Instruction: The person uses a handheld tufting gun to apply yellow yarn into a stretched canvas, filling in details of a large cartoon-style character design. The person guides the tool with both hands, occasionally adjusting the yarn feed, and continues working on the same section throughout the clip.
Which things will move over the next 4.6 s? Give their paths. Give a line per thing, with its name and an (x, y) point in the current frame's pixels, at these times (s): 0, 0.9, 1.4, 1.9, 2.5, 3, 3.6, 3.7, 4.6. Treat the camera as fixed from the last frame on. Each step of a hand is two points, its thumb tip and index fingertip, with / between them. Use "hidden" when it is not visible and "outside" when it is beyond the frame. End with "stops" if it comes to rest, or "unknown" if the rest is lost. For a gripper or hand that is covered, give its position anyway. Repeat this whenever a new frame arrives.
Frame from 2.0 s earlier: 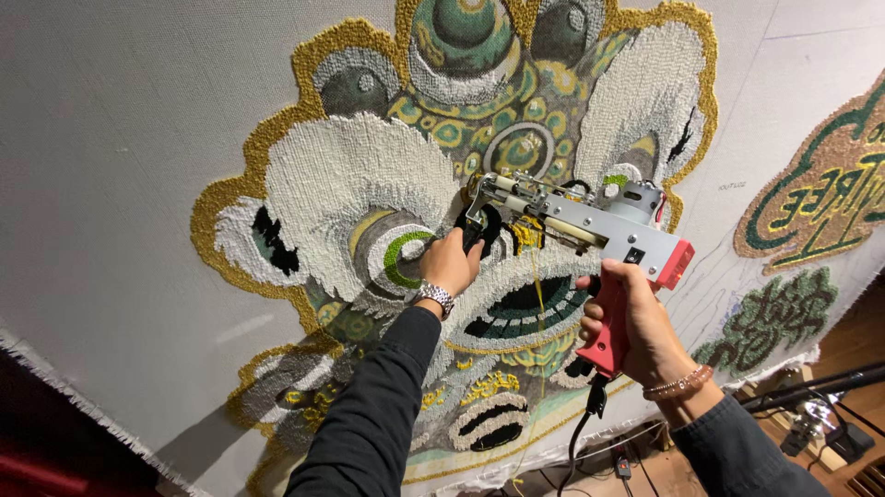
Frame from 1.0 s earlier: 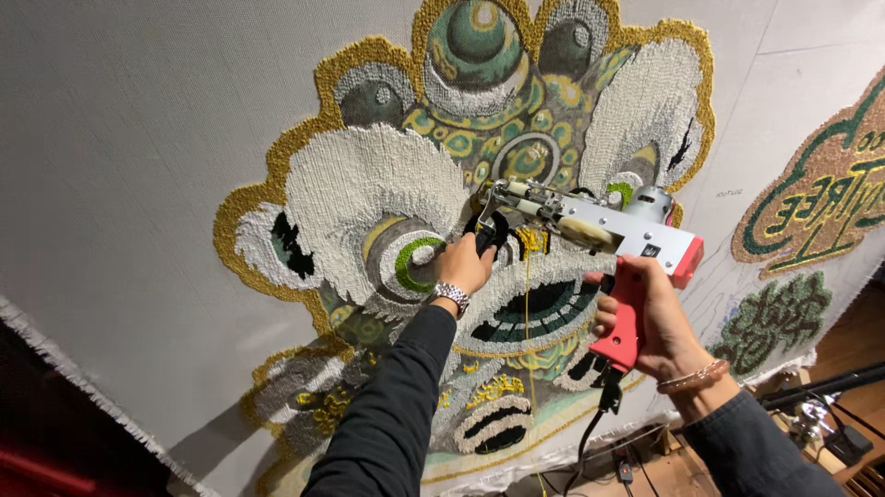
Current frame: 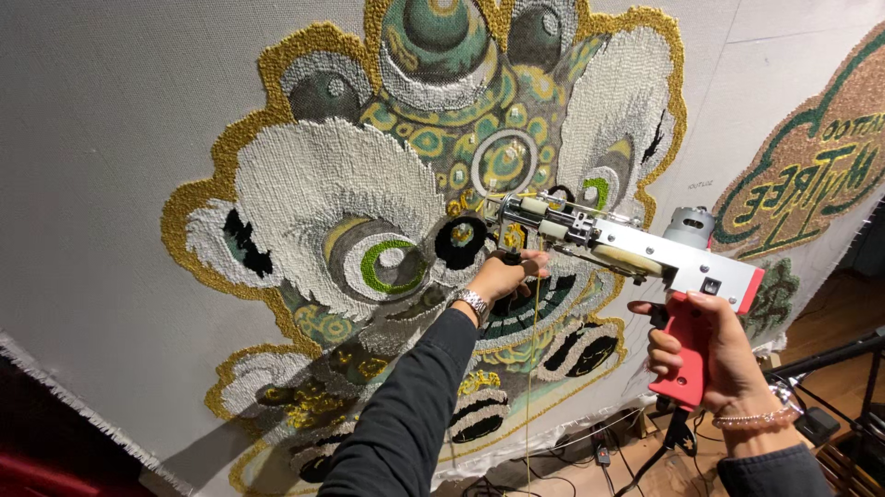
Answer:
tufting gun with red handle: (640, 254) (613, 257) (598, 252) (556, 244) (564, 240) (589, 248) (640, 264) (629, 260) (618, 254)
yellow yarn strand: (536, 318) (511, 324) (501, 323) (499, 312) (494, 308) (511, 312) (526, 330) (524, 330) (516, 326)
left hand: (542, 261)/(544, 258) (518, 277)/(516, 281) (509, 265)/(500, 273) (471, 251)/(461, 263) (474, 246)/(466, 255) (512, 252)/(500, 244) (538, 266)/(537, 267) (532, 265)/(529, 269) (523, 271)/(522, 279)
right hand: (692, 290)/(661, 304) (653, 295)/(601, 311) (622, 288)/(583, 304) (563, 288)/(555, 302) (573, 281)/(560, 298) (608, 289)/(585, 299) (678, 307)/(665, 327) (668, 305)/(635, 320) (655, 297)/(610, 310)

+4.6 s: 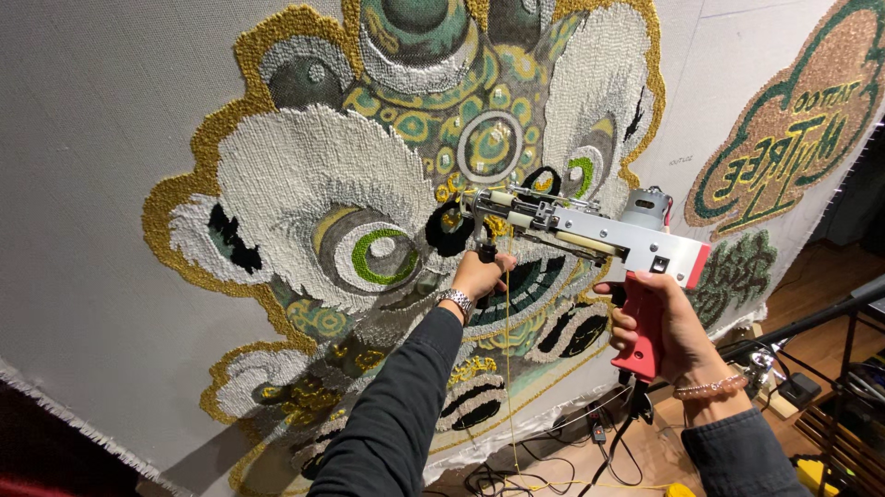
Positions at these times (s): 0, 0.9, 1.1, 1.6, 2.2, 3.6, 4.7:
tufting gun with red handle: (603, 236) (597, 231) (588, 225) (550, 217) (557, 215) (627, 236) (617, 237)
yellow yarn strand: (507, 312) (512, 308) (508, 303) (490, 293) (497, 291) (533, 313) (522, 315)
left hand: (511, 258)/(511, 266) (512, 254)/(508, 257) (505, 249)/(501, 252) (470, 231)/(460, 246) (470, 226)/(459, 241) (535, 243)/(534, 242) (523, 258)/(523, 266)
right hand: (640, 275)/(597, 291) (630, 266)/(590, 284) (616, 260)/(580, 275) (566, 264)/(568, 279) (572, 257)/(565, 273) (669, 274)/(628, 291) (653, 272)/(608, 288)

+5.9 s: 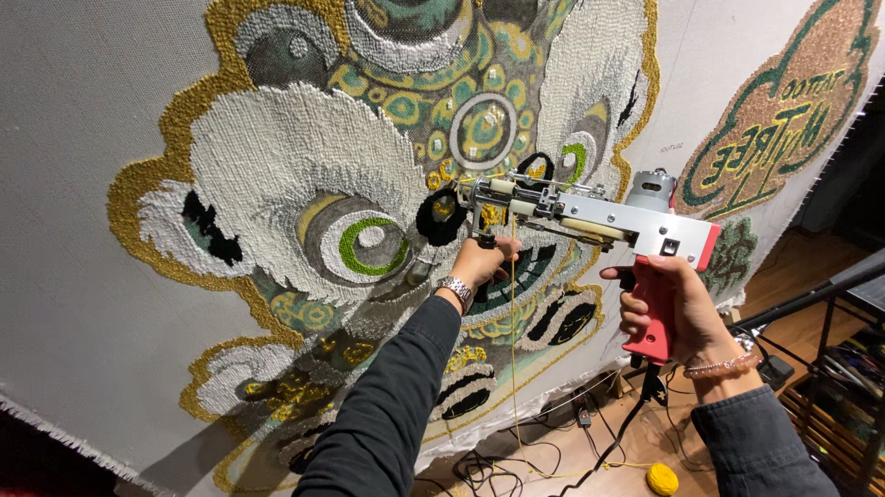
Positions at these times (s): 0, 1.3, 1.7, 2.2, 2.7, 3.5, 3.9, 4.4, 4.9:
tufting gun with red handle: (608, 221) (580, 210) (558, 205) (549, 204) (552, 204) (616, 230) (615, 230) (603, 225) (595, 221)
yellow yarn strand: (513, 301) (505, 291) (495, 282) (503, 275) (516, 279) (524, 301) (519, 302) (513, 300) (504, 295)
left hand: (517, 244)/(516, 247) (499, 233)/(495, 235) (459, 225)/(445, 234) (442, 216)/(422, 221) (447, 217)/(430, 227) (522, 234)/(520, 227) (522, 241)/(522, 244) (511, 247)/(513, 252) (503, 244)/(506, 251)
right hand: (651, 259)/(603, 276) (613, 244)/(576, 259) (580, 241)/(566, 254) (566, 244)/(552, 262) (569, 245)/(557, 263) (656, 270)/(607, 284) (655, 269)/(627, 286) (642, 266)/(596, 280) (631, 258)/(587, 273)

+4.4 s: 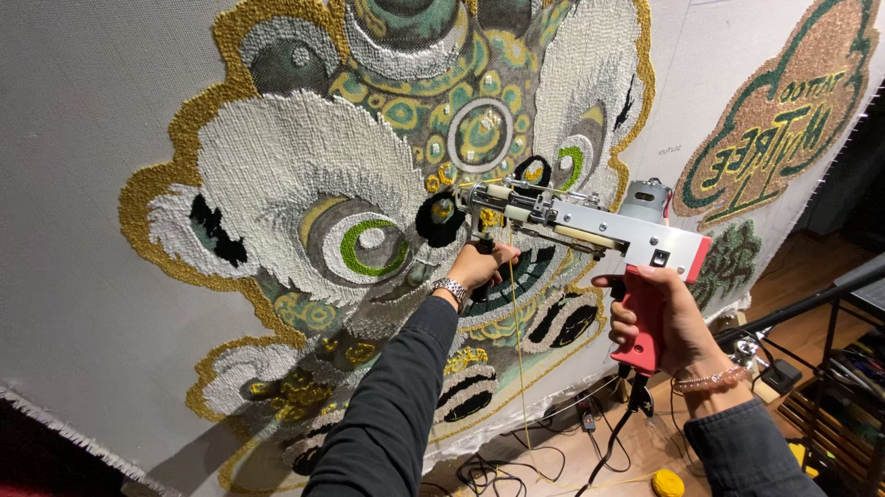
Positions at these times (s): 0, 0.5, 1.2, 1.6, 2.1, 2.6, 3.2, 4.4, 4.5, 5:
tufting gun with red handle: (603, 229) (595, 225) (549, 212) (551, 215) (552, 216) (552, 214) (553, 209) (550, 206) (550, 205) (570, 210)
yellow yarn strand: (514, 304) (506, 299) (499, 283) (498, 282) (518, 284) (523, 276) (530, 267) (505, 269) (513, 266) (514, 277)
left hand: (513, 252)/(514, 256) (504, 249)/(507, 256) (456, 224)/(437, 224) (443, 218)/(422, 228) (443, 217)/(424, 228) (444, 216)/(425, 225) (449, 214)/(430, 222) (457, 212)/(441, 212) (456, 211)/(441, 213) (495, 221)/(488, 225)
right hand: (641, 269)/(596, 284) (630, 261)/(587, 276) (567, 250)/(550, 263) (566, 246)/(537, 269) (566, 242)/(541, 266) (567, 243)/(541, 266) (568, 246)/(545, 268) (560, 249)/(564, 266) (559, 248)/(567, 272) (584, 262)/(592, 287)

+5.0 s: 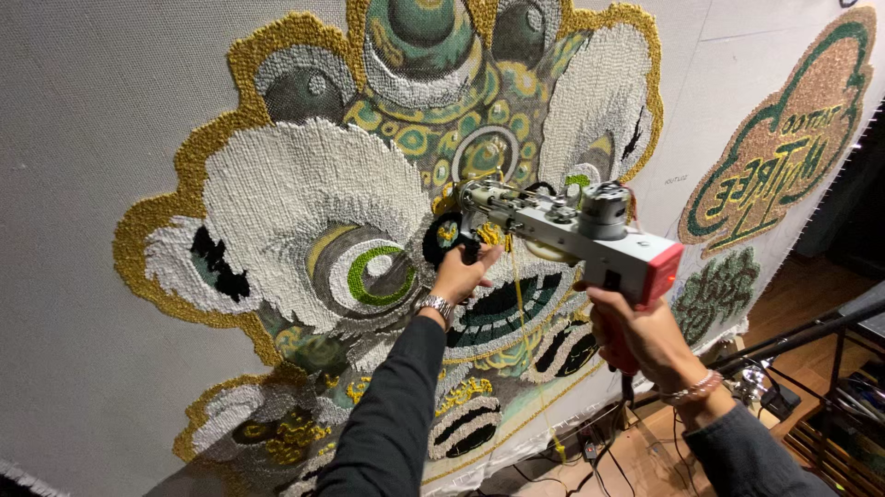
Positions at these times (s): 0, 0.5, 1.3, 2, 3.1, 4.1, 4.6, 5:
tufting gun with red handle: (577, 240) (649, 251) (618, 260) (606, 250) (567, 233) (560, 231) stops
yellow yarn strand: (521, 306) (545, 330) (513, 334) (506, 333) hidden (484, 309) (514, 299) (543, 304)
left hand: (501, 250)/(493, 254) (547, 269)/(550, 273) (516, 286)/(516, 297) (505, 288)/(505, 293) (456, 243)/(433, 248) (460, 242)/(439, 251) (461, 241)/(440, 246) (465, 243)/(446, 241)
right hand: (594, 292)/(603, 318) (694, 301)/(647, 302) (660, 302)/(613, 310) (645, 289)/(602, 305) (584, 260)/(556, 284) (576, 271)/(563, 292) (575, 273)/(563, 290) (572, 282)/(574, 300)

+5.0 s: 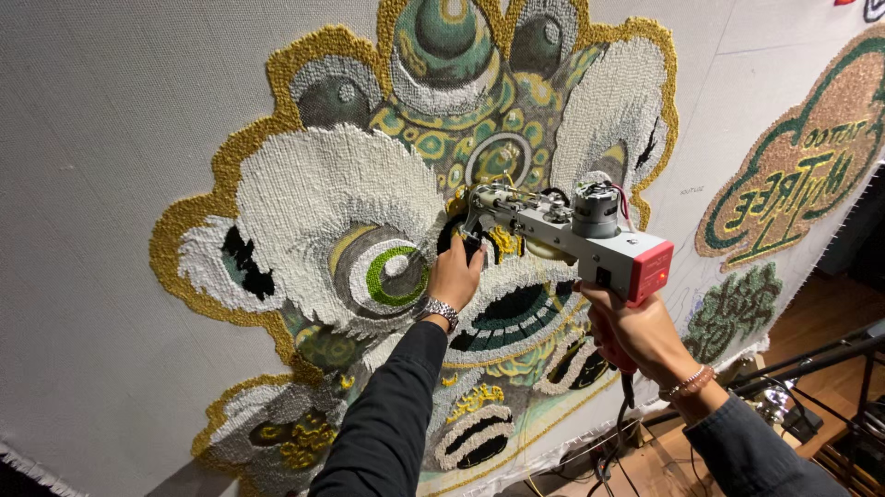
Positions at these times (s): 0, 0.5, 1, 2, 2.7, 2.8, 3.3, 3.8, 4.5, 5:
tufting gun with red handle: (571, 239) (577, 246) (663, 261) (493, 299) (482, 317) (486, 317) (509, 343) (515, 360) (552, 294) (449, 276)
yellow yarn strand: (557, 311) (554, 323) (550, 335) (433, 376) (431, 387) (453, 391) (472, 411) (479, 418) (493, 390) (603, 388)
left hand: (481, 248)/(462, 247) (489, 253)/(474, 252) (558, 269)/(569, 270) (410, 323)/(418, 320) (402, 336)/(409, 339) (407, 335)/(413, 347) (428, 344)/(433, 358) (430, 355)/(435, 371) (467, 318)/(478, 321) (377, 314)/(387, 311)
right hand: (587, 290)/(589, 308) (599, 296)/(592, 302) (703, 311)/(659, 305) (555, 222)/(532, 224) (486, 248)/(482, 198) (488, 249)/(480, 195) (484, 251)/(470, 193) (472, 240)/(459, 184) (505, 377)/(479, 341) (761, 409)/(777, 414)

